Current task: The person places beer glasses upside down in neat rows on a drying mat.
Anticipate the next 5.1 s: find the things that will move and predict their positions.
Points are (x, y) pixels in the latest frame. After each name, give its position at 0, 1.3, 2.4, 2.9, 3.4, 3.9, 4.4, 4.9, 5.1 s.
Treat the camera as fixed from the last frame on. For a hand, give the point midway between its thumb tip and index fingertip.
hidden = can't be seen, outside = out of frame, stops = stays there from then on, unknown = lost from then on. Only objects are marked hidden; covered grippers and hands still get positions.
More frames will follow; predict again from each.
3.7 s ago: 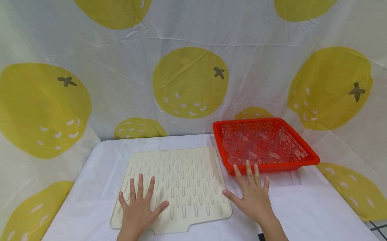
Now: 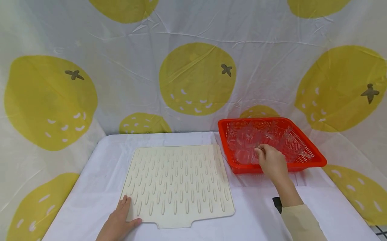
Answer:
clear glass beer mug: (248, 145) (230, 148) (202, 168) (199, 169) (195, 172) (194, 173) (186, 177) (186, 192) (186, 194)
left hand: (139, 211) (139, 210) (139, 209) (144, 207) (180, 193) (185, 185) (187, 181) (189, 178) (191, 177)
right hand: (262, 150) (247, 154) (219, 173) (216, 174) (212, 176) (211, 178) (205, 183) (203, 195) (202, 198)

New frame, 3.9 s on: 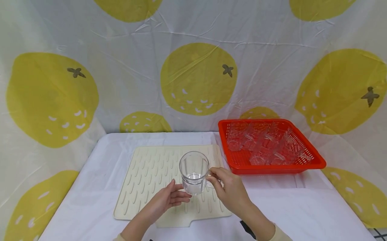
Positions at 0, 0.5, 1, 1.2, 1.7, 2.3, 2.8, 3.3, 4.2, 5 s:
clear glass beer mug: (194, 173) (186, 176) (187, 191) (186, 193) (184, 191) (183, 188) (179, 184) (169, 170) (156, 143) (155, 146)
left hand: (185, 184) (187, 181) (190, 178) (191, 177) (185, 175) (181, 172) (178, 173) (168, 163) (153, 136) (153, 138)
right hand: (211, 177) (205, 183) (203, 194) (202, 197) (200, 195) (202, 172) (200, 174) (189, 167) (173, 139) (172, 143)

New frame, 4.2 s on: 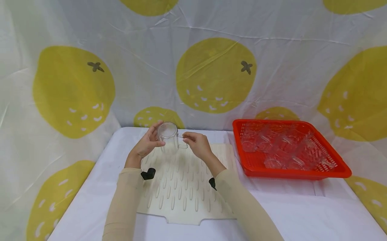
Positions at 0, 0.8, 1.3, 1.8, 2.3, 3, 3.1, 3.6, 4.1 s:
left hand: (167, 132) (167, 135) (165, 133) (157, 135) (151, 154) (157, 194) (158, 196) (157, 201) (156, 199)
right hand: (186, 137) (184, 140) (187, 141) (192, 146) (209, 154) (250, 165) (260, 164) (286, 163) (302, 160)

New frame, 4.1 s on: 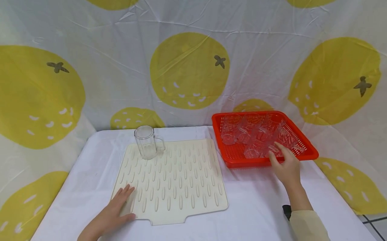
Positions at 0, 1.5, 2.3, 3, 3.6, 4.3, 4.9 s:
clear glass beer mug: (258, 142) (259, 141) (259, 137) (254, 133) (241, 135) (219, 144) (200, 151)
right hand: (277, 148) (275, 148) (277, 139) (274, 135) (261, 139) (238, 145) (218, 150)

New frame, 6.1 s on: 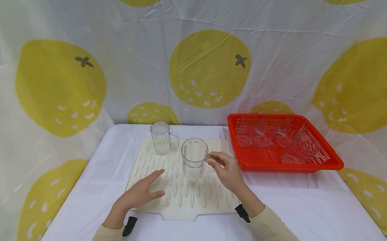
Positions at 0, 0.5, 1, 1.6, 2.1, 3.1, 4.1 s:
clear glass beer mug: (194, 159) (190, 162) (187, 172) (186, 181) (185, 182) (189, 184) (189, 182)
left hand: (168, 181) (186, 168) (187, 162) (194, 165) (189, 165) (189, 169) (191, 174)
right hand: (211, 160) (208, 166) (206, 173) (203, 185) (202, 185) (210, 171) (209, 173)

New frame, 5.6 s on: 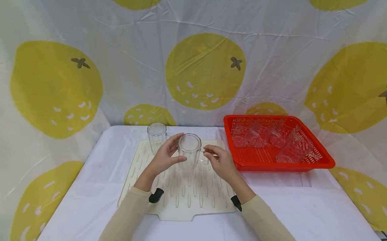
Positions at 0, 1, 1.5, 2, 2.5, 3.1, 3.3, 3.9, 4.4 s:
clear glass beer mug: (189, 154) (185, 139) stops
left hand: (188, 146) (183, 131) (183, 132) (182, 130) (174, 136) (167, 154) (169, 158) (162, 175) (155, 181)
right hand: (208, 151) (202, 137) (202, 138) (202, 136) (205, 138) (205, 146) (205, 150) (226, 157) (254, 155)

